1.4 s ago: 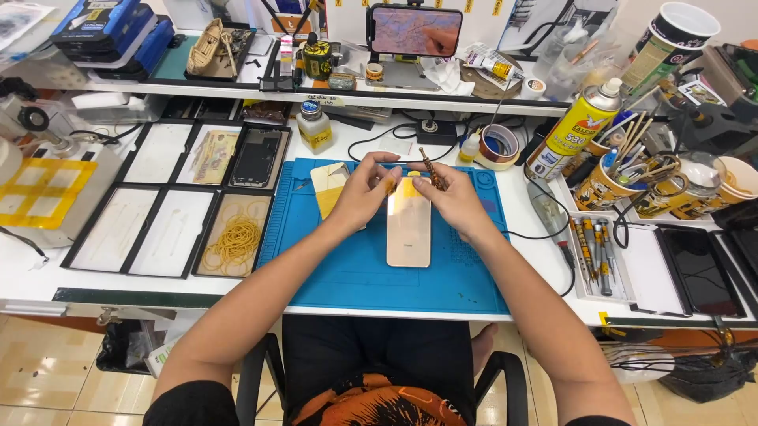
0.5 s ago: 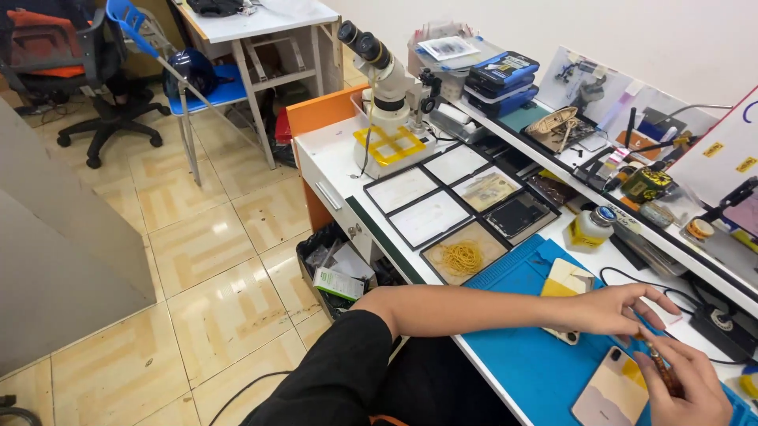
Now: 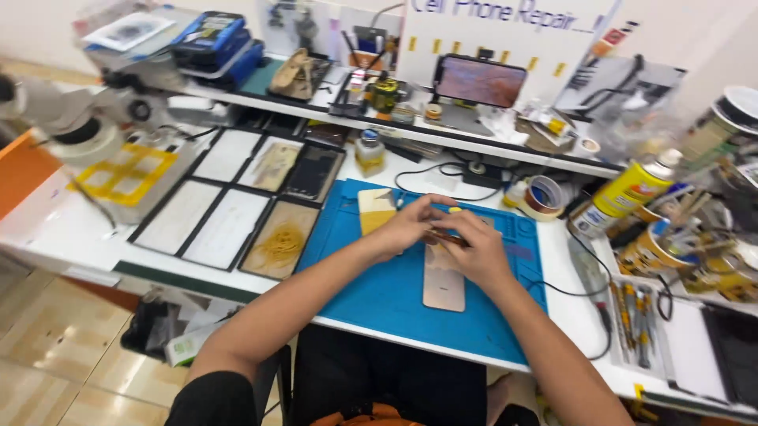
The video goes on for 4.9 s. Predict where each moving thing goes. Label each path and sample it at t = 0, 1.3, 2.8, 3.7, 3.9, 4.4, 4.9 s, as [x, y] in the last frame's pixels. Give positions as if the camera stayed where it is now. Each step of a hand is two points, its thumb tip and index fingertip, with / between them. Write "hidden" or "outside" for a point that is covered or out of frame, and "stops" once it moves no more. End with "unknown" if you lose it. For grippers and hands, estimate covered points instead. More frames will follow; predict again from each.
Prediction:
rose-gold iPhone with yellow tape patches: [444, 276] [444, 276] [444, 276] [444, 276] [444, 276] [444, 276] [416, 259]
orange-and-black precision knife: [448, 238] [425, 186] [486, 197] [420, 223] [418, 226] [422, 223] [416, 214]
left hand: [427, 234]/[456, 201] [396, 204]/[400, 192] [199, 253]/[191, 264] [319, 370]/[320, 379] [401, 310]/[383, 277] [423, 296]/[413, 265] [421, 297]/[403, 259]
right hand: [434, 232]/[432, 221] [400, 199]/[404, 168] [468, 202]/[478, 179] [404, 249]/[412, 209] [404, 250]/[417, 217] [410, 234]/[423, 218] [418, 222]/[420, 214]

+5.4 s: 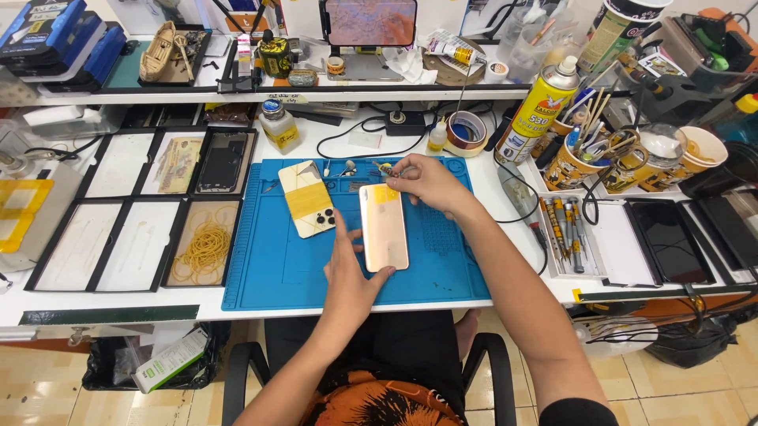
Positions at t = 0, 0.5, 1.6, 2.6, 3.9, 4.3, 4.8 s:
rose-gold iPhone with yellow tape patches: [384, 227] [372, 185] [346, 187] [343, 186] [345, 189] [339, 185] [336, 186]
orange-and-black precision knife: [393, 173] [445, 137] [396, 210] [392, 212] [398, 211] [387, 235] [379, 234]
left hand: [391, 270]/[335, 211] [380, 183]/[379, 170] [359, 173]/[357, 159] [361, 171]/[351, 157] [370, 175]/[359, 164] [359, 171]/[356, 160] [358, 164]/[356, 159]
right hand: [388, 186]/[393, 176] [435, 128]/[417, 122] [362, 182]/[352, 173] [364, 183]/[351, 174] [370, 184]/[351, 172] [351, 206]/[331, 206] [357, 224]/[335, 213]

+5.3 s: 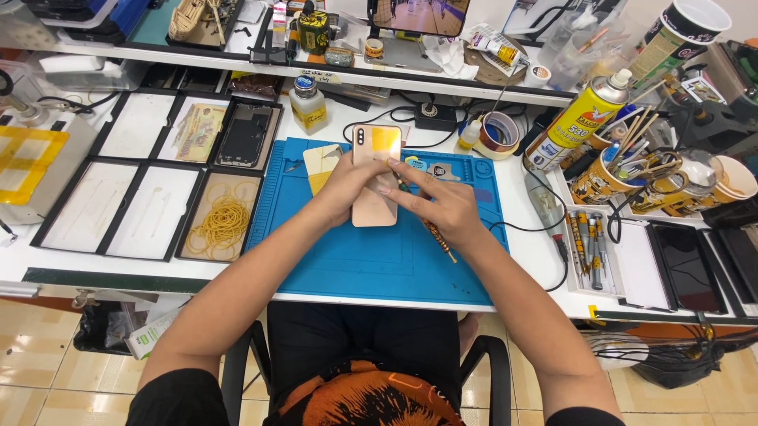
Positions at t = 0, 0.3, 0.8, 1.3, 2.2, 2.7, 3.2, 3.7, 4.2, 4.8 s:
orange-and-black precision knife: [432, 227] [432, 227] [438, 218] [435, 212] [438, 213] [448, 210] [443, 213] [444, 215] [440, 217] [448, 209]
left hand: [400, 161]/[386, 154] [411, 164]/[395, 154] [398, 166]/[391, 149] [393, 177]/[388, 152] [410, 173]/[402, 155] [417, 181]/[405, 161] [414, 175]/[403, 155] stops
right hand: [405, 196]/[385, 191] [398, 195]/[381, 195] [412, 183]/[390, 180] [410, 179]/[393, 168] [415, 172]/[399, 161] [416, 175]/[408, 167] [412, 178]/[401, 170] [410, 178]/[400, 168] [407, 179]/[399, 167] [410, 173]/[402, 166]

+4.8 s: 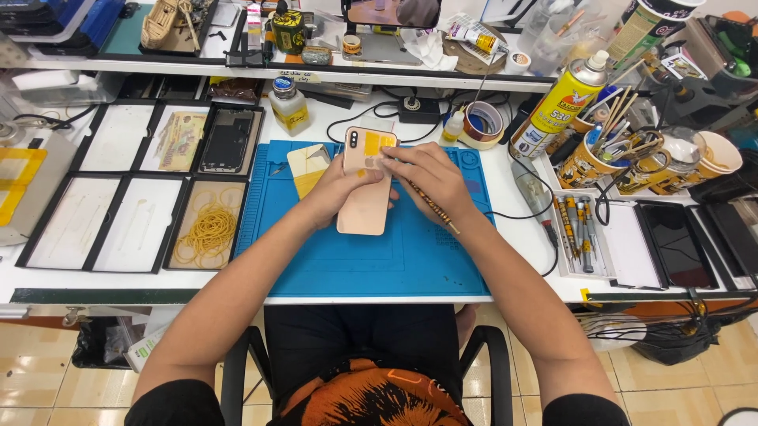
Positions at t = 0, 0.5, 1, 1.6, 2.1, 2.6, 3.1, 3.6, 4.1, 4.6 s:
rose-gold iPhone with yellow tape patches: [366, 181] [363, 179] [356, 172] [365, 178] [369, 182] [371, 184] [364, 178] [361, 175] [368, 182] [379, 199]
orange-and-black precision knife: [431, 202] [424, 223] [424, 219] [423, 211] [422, 213] [424, 214] [414, 229] [435, 203] [425, 214] [423, 217]
left hand: [393, 168]/[383, 155] [392, 167]/[368, 150] [383, 164]/[374, 145] [381, 182]/[373, 155] [392, 188]/[385, 157] [392, 192]/[388, 162] [386, 176]/[379, 151] [391, 173]/[378, 145] [385, 189]/[384, 154] [402, 206]/[402, 174]
right hand: [391, 168]/[381, 162] [380, 186]/[370, 180] [377, 195]/[371, 190] [383, 175]/[376, 171] [388, 178]/[379, 165] [388, 183]/[377, 169] [376, 197]/[366, 194] [379, 195]/[372, 191] [383, 181]/[377, 175] [390, 186]/[379, 171]

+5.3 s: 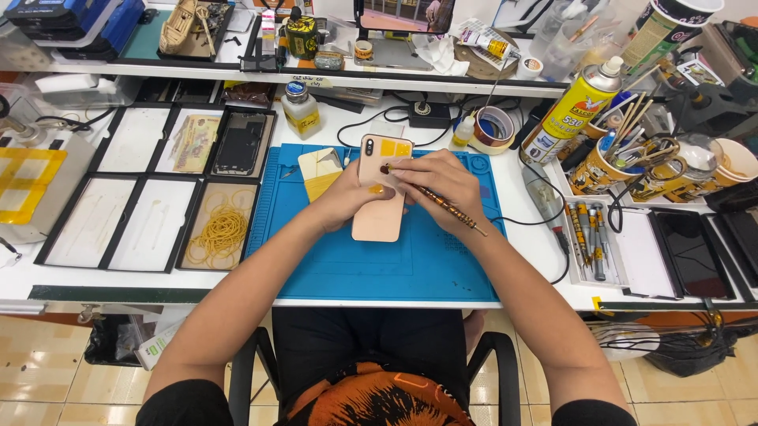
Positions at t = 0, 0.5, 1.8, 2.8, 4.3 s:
rose-gold iPhone with yellow tape patches: [381, 188] [377, 184] [375, 179] [361, 159] [376, 178]
orange-and-black precision knife: [445, 206] [431, 228] [454, 194] [463, 150] [448, 199]
left hand: [406, 198]/[403, 161] [402, 185]/[394, 155] [401, 183]/[391, 151] [375, 161]/[370, 116] [400, 157]/[392, 152]
right hand: [399, 182]/[394, 173] [388, 196]/[383, 194] [397, 188]/[388, 188] [430, 148]/[417, 174] [410, 163]/[407, 150]

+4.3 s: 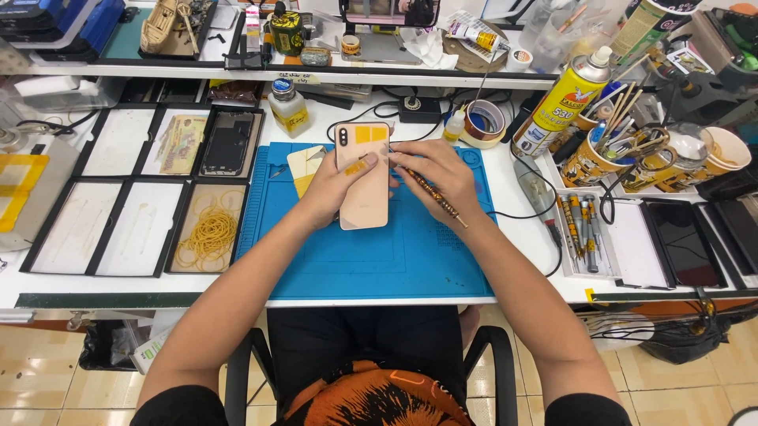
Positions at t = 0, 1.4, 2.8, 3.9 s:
right hand: [396, 160]/[392, 146] [396, 161]/[387, 153] [388, 186]/[370, 193] [388, 159]/[388, 149]

